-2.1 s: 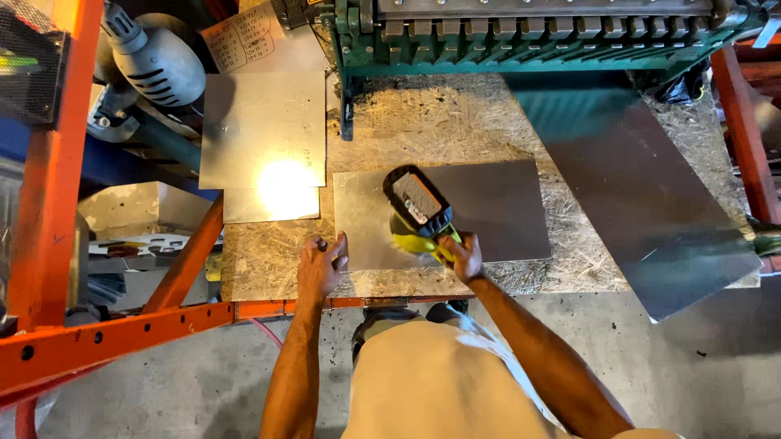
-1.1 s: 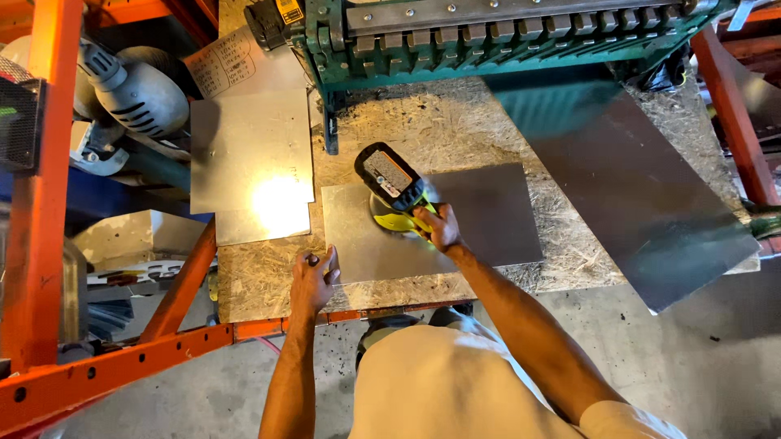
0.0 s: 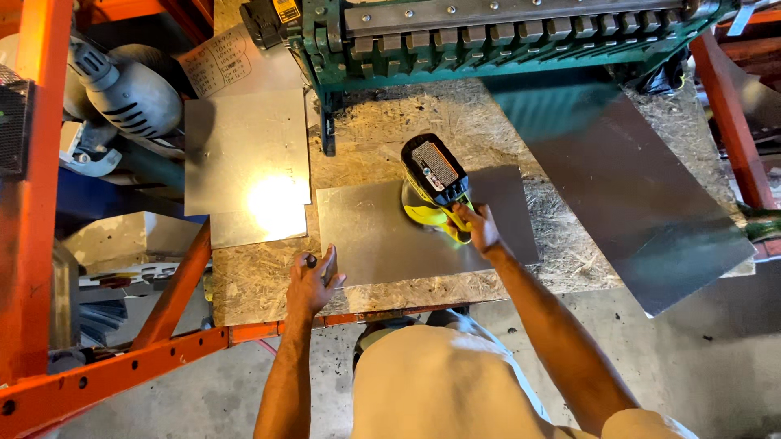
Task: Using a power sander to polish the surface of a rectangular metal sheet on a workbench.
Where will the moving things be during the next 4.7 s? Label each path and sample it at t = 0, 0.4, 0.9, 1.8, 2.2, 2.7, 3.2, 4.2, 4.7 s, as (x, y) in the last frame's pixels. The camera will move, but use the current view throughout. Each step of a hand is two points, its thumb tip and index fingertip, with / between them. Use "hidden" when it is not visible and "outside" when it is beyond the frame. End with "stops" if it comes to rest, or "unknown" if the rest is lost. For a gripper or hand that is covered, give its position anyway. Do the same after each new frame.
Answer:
yellow-green and black cordless sander: (436, 184) (442, 179) (459, 184) (477, 186) (488, 188) (515, 185) (513, 177) (531, 226) (519, 229)
right hand: (450, 202)/(451, 216) (456, 200)/(454, 210) (462, 214)/(473, 220) (472, 212)/(486, 224) (487, 216)/(502, 229) (515, 209)/(526, 225) (514, 201)/(526, 222) (534, 255)/(544, 267) (521, 262)/(534, 271)

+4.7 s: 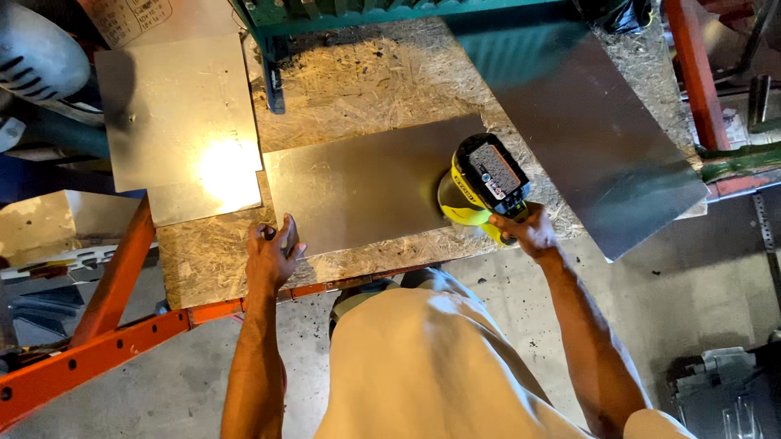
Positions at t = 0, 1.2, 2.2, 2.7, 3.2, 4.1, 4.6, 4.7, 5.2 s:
yellow-green and black cordless sander: (484, 184) (406, 185) (353, 203) (356, 196) (328, 202) (288, 206) (282, 211) (286, 207) (287, 174)
small dark marker: (269, 233) (269, 233) (265, 237) (265, 260) (255, 262) (253, 261) (265, 265) (264, 265) (263, 259)
left hand: (304, 246)/(289, 218) (304, 246)/(289, 218) (306, 245)/(282, 221) (292, 256)/(289, 251) (287, 258)/(283, 254) (287, 262)/(281, 260) (284, 263)/(262, 264) (284, 262)/(263, 264) (284, 261)/(268, 253)
right hand: (487, 218)/(500, 226) (419, 221)/(431, 221) (376, 237)/(384, 227) (381, 229)/(385, 222) (356, 234)/(366, 224) (311, 236)/(323, 227) (314, 242)/(321, 234) (316, 239)/(320, 229) (298, 212)/(324, 198)

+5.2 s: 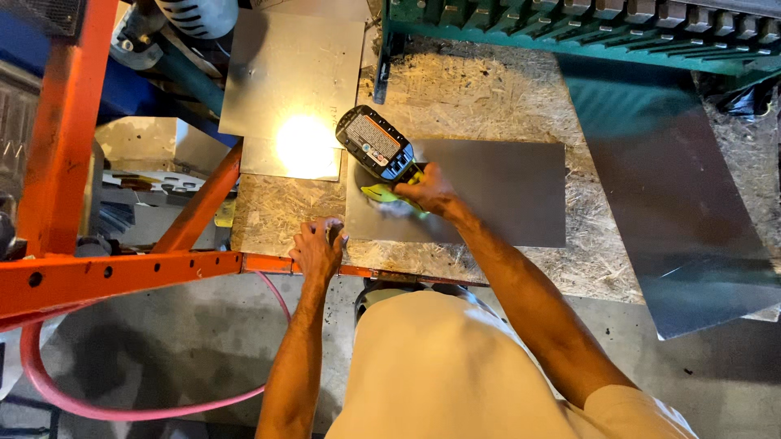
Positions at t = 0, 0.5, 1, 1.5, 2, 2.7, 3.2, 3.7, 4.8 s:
yellow-green and black cordless sander: (379, 157) (389, 154) (386, 143) (376, 134) (406, 139) (435, 151) (465, 152) (499, 160) (559, 177)
small dark marker: (327, 229) (326, 224) (330, 218) stops
left hand: (344, 237)/(333, 225) (354, 232)/(348, 217) (353, 233)/(351, 212) (351, 233)/(350, 212) (351, 232)/(350, 210) (354, 232)/(350, 210) (354, 232)/(357, 211) stops
right hand: (379, 194)/(403, 189) (396, 187)/(405, 190) (391, 175)/(403, 181) (381, 165)/(392, 173) (409, 173)/(422, 186) (435, 183)/(445, 195) (463, 182)/(476, 201) (496, 188)/(507, 201) (555, 203)/(562, 217)

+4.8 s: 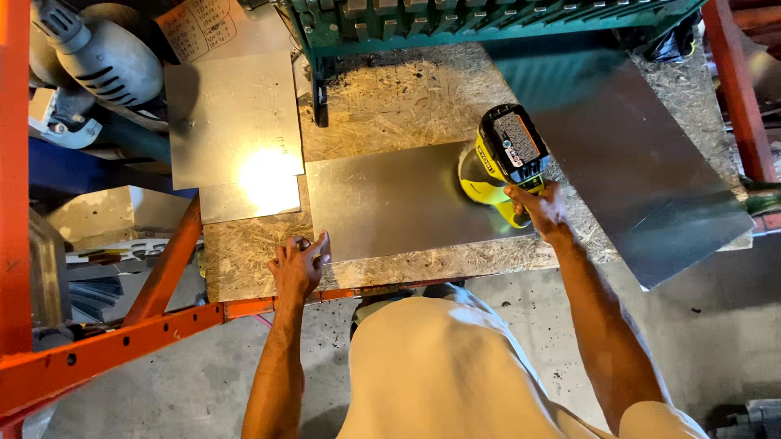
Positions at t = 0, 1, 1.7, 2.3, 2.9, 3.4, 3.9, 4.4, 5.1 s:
yellow-green and black cordless sander: (504, 161) (519, 193) (487, 196) (462, 205) (436, 209) (397, 206) (366, 209) (349, 215) (335, 216)
left hand: (326, 259)/(325, 238) (328, 257)/(313, 231) (324, 258)/(310, 234) (320, 260)/(317, 236) (320, 260)/(317, 233) (319, 262)/(305, 231) (317, 257)/(300, 237) stops
right hand: (507, 187)/(517, 198) (520, 223)/(532, 232) (491, 229)/(506, 234) (465, 234)/(480, 237) (447, 245)/(455, 242) (413, 239)/(413, 233) (394, 242)/(396, 234) (372, 248)/(376, 235) (362, 246)/(366, 237)

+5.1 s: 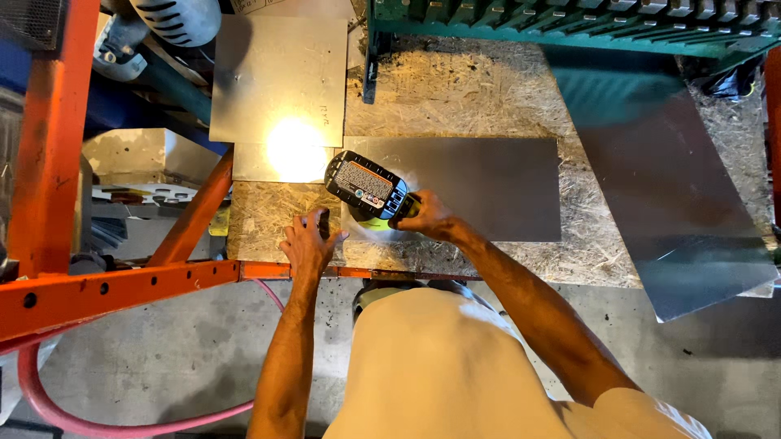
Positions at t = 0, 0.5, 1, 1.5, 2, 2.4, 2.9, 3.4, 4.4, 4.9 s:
yellow-green and black cordless sander: (371, 193) (376, 166) (393, 148) (428, 148) (456, 149) (469, 150) (488, 151) (491, 149) (515, 150) (523, 157)
left hand: (343, 234)/(322, 210) (343, 235)/(323, 210) (344, 235)/(322, 210) (346, 235)/(344, 213) stops
right hand: (393, 228)/(398, 220) (384, 202)/(394, 196) (401, 184)/(412, 195) (436, 181)/(445, 193) (457, 180)/(467, 190) (470, 178)/(481, 187) (487, 181)/(496, 190) (490, 179)/(498, 186) (512, 177)/(521, 188) (519, 185)/(528, 195)

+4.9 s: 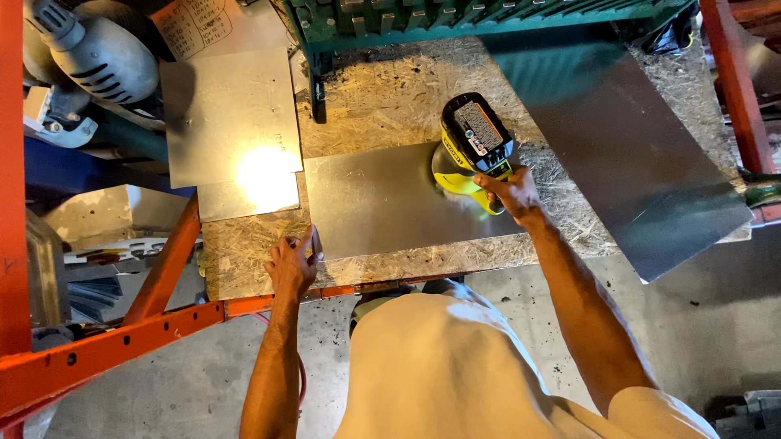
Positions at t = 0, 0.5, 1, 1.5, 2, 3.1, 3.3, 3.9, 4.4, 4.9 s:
yellow-green and black cordless sander: (473, 149) (494, 141) (507, 145) (528, 156) (531, 177) (495, 193) (482, 196) (457, 201) (431, 202) (407, 207)
right hand: (475, 177)/(486, 185) (495, 168)/(506, 179) (510, 172)/(520, 179) (528, 182)/(538, 195) (533, 207)/(542, 217) (498, 225)/(509, 229) (484, 229)/(497, 232) (462, 235)/(473, 234) (444, 238)/(450, 234) (419, 240)/(425, 234)

